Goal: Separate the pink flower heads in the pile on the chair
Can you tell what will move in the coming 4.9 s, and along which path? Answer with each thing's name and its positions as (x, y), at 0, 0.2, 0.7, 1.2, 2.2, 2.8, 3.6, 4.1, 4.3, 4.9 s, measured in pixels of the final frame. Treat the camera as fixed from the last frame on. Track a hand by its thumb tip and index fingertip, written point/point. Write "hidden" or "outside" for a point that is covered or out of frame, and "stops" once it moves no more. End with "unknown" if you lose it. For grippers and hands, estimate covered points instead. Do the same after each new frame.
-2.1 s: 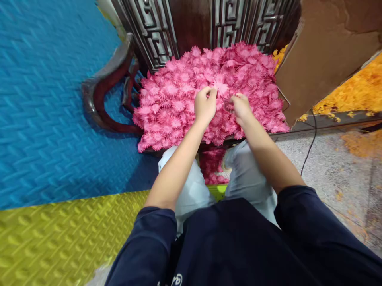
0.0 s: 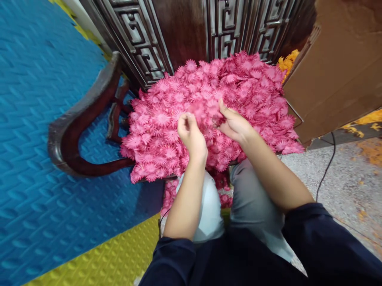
pink flower head: hidden (217, 112) (206, 112) (204, 108) (199, 119) (205, 117) (205, 120) (203, 122) (201, 123) hidden
left hand: (188, 109)/(193, 118) (168, 114)/(169, 114) (207, 112)/(209, 117) (201, 111)/(197, 111) (191, 117)/(189, 111) (201, 116)/(200, 118) (204, 118)/(204, 120) (184, 118)/(186, 122) (174, 122)/(177, 126) (156, 120)/(159, 121)
right hand: (218, 99)/(212, 114) (216, 99)/(213, 111) (209, 112)/(209, 112) (210, 110)/(211, 110) (204, 117)/(205, 117) (206, 118)/(207, 120) (206, 120)/(206, 122) (206, 116)/(208, 118) (202, 118)/(203, 120) (226, 106)/(227, 106)

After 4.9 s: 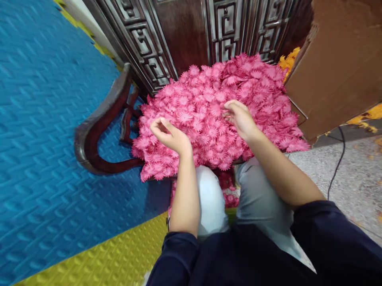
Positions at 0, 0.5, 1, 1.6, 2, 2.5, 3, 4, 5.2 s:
pink flower head: (220, 110) (208, 119) (206, 116) (209, 117) (211, 118) (206, 120) (210, 116) (204, 116) (206, 118)
left hand: (162, 122)/(164, 123) (205, 118)/(206, 120) (205, 119)/(206, 119) (207, 119)/(208, 119) (210, 120)/(210, 120) (207, 121)/(207, 123) (206, 125)/(206, 126) (189, 124)/(175, 115) (205, 119)/(205, 119)
right hand: (226, 106)/(226, 106) (209, 117)/(210, 120) (208, 119)/(210, 115) (211, 118)/(212, 114) (214, 115)/(212, 111) (207, 120)/(209, 115) (216, 114)/(216, 115) (213, 114)/(212, 113) (207, 120)/(209, 119)

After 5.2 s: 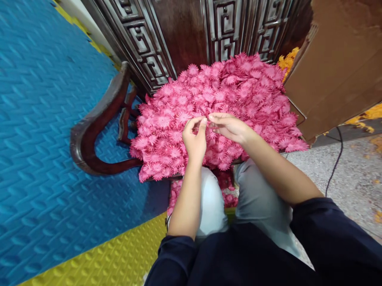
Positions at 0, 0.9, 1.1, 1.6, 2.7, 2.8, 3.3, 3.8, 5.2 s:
pink flower head: (207, 118) (205, 122) (204, 121) (204, 120) (203, 119) (203, 118) (200, 123) (205, 121) (212, 120)
left hand: (205, 119)/(206, 119) (205, 122)/(204, 126) (203, 121)/(201, 125) (202, 121)/(202, 123) (189, 123)/(191, 127) (191, 122)/(193, 126) (200, 122)/(201, 125) (194, 122)/(195, 126) (207, 128)/(212, 120)
right hand: (208, 120)/(209, 119) (207, 124)/(207, 123) (207, 122)/(208, 121) (206, 120)/(209, 121) (207, 111)/(212, 116) (207, 109)/(212, 114) (198, 125)/(204, 120) (210, 116)/(211, 118) (216, 113)/(217, 114)

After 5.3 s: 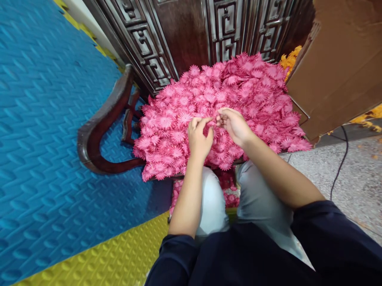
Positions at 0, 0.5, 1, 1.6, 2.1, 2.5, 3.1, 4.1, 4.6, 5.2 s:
pink flower head: (213, 122) (207, 120) (204, 120) hidden hidden hidden hidden hidden hidden hidden
pink flower head: hidden hidden hidden (229, 109) (206, 123) (197, 123) (203, 115) (205, 119) (206, 121) (203, 124)
left hand: (210, 128)/(213, 121) (212, 122)/(210, 124) (206, 120)/(203, 127) (205, 128)/(205, 129) (204, 123)/(198, 123) (195, 123)/(189, 124) (205, 122)/(197, 117) (203, 126)/(204, 125) (205, 127)/(206, 130) (200, 126)/(201, 131)
right hand: (219, 111)/(219, 113) (215, 117)/(206, 116) (209, 123)/(211, 123) (229, 105)/(230, 110) (208, 109)/(206, 112) (202, 127)/(206, 129) (203, 118)/(210, 126) (207, 116)/(210, 123) (204, 114)/(210, 125) (200, 125)/(201, 127)

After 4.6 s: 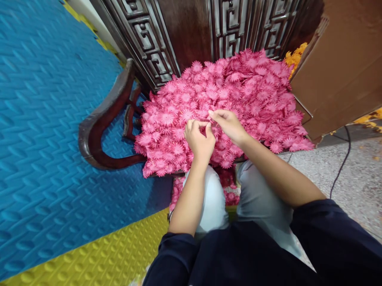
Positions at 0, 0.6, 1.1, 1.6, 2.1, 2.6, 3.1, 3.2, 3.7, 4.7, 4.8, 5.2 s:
pink flower head: hidden hidden hidden hidden hidden hidden (237, 114) (233, 105) (218, 99) (214, 111) stops
left hand: (207, 124)/(208, 127) (202, 123)/(202, 128) (189, 120)/(190, 126) (184, 124)/(174, 116) (187, 124)/(182, 118) (182, 124)/(179, 119) (206, 121)/(206, 115) (202, 110)/(204, 106) (219, 106)/(219, 103) (211, 106)/(210, 108) (210, 106)/(209, 109) (206, 110)/(207, 112)
right hand: (207, 111)/(212, 122) (202, 122)/(203, 124) (205, 115)/(204, 119) (238, 118)/(235, 111) (233, 122)/(233, 123) (235, 126)/(237, 123) (237, 118)/(235, 115) (234, 108)/(234, 102) (220, 100)/(223, 100) (213, 109)/(214, 111) stops

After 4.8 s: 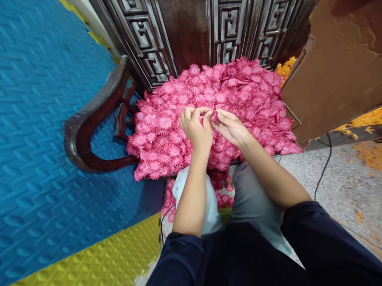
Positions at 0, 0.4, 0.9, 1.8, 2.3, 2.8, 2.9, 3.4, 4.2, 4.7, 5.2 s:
pink flower head: (214, 114) (212, 116) (210, 116) (208, 115) (208, 119) (207, 119) (207, 117) (211, 119) (212, 118) stops
left hand: (210, 110)/(209, 112) (206, 113)/(207, 115) (206, 114)/(207, 118) (206, 116)/(205, 122) (202, 116)/(202, 121) (211, 119)/(208, 119) (211, 119)/(208, 119) (210, 117)/(212, 122) (208, 116)/(210, 121) (205, 117)/(208, 121) (205, 118)/(208, 121)

